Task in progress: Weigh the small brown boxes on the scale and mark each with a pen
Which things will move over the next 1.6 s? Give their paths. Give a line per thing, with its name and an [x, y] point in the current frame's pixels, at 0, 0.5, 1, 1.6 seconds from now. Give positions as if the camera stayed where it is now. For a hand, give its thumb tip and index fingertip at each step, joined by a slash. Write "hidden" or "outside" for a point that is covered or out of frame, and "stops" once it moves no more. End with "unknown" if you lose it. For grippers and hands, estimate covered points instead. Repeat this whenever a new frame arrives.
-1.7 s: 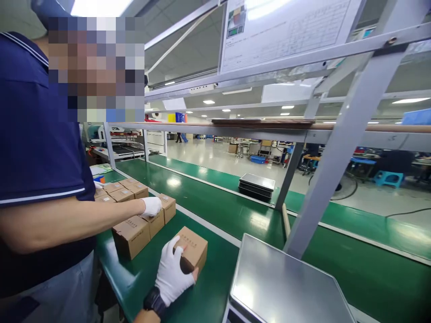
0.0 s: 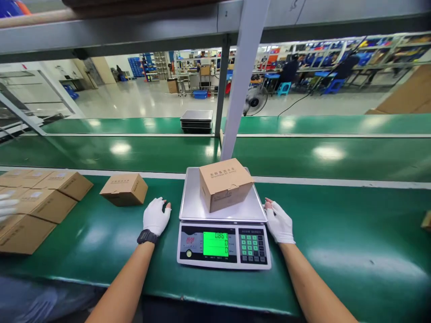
white pen: [265, 205] [303, 178] [233, 149] [233, 146]
left hand: [169, 205]/[167, 203] [201, 192]/[189, 175] [215, 194]/[195, 166] [216, 194]/[197, 166]
right hand: [268, 205]/[264, 203] [282, 170]/[271, 179] [217, 158]/[221, 170] [217, 157]/[220, 167]

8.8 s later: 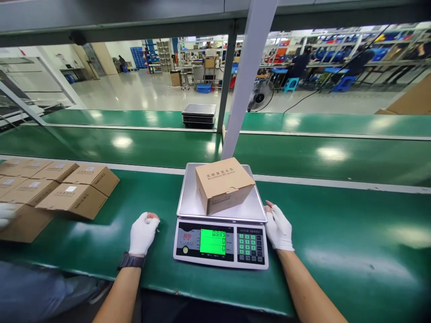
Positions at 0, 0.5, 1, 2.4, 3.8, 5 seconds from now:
white pen: [267, 208] [311, 188] [249, 151] [238, 145] hidden hidden
small brown box: [224, 185] [224, 185] [219, 186] [217, 185] [78, 238] [55, 227]
left hand: [156, 220]/[154, 220] [172, 198]/[161, 182] [214, 192]/[193, 161] [215, 194]/[195, 162] [87, 246]/[66, 245] [72, 215]/[41, 210]
right hand: [268, 209]/[266, 204] [286, 185]/[277, 194] [224, 159]/[229, 169] [219, 154]/[221, 165] unknown

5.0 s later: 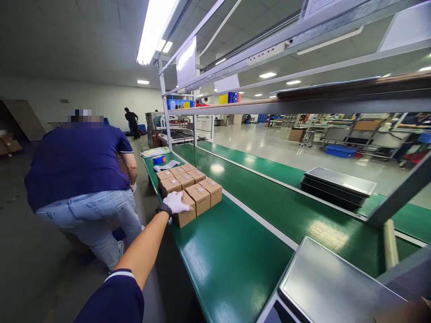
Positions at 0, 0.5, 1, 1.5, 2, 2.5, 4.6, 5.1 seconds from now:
small brown box: [183, 208] [217, 233] [230, 210] stops
small brown box: hidden hidden hidden outside outside outside [213, 218] [213, 218]
left hand: [193, 209]/[183, 194] [227, 239]/[215, 216] [292, 239]/[282, 220] outside/[379, 272] outside/[329, 252] outside/[330, 252] [258, 274]/[251, 258] [258, 272]/[253, 261]

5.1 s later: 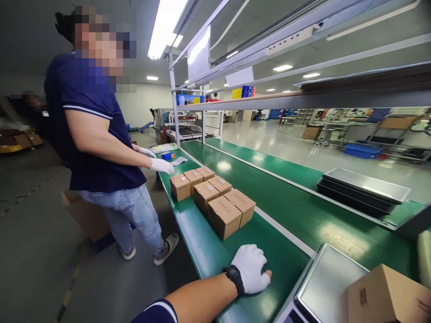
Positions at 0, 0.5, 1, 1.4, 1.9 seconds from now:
left hand: [271, 277]/[264, 264] [269, 275]/[267, 268] [347, 286]/[327, 256] outside/[382, 269] outside/[383, 269]

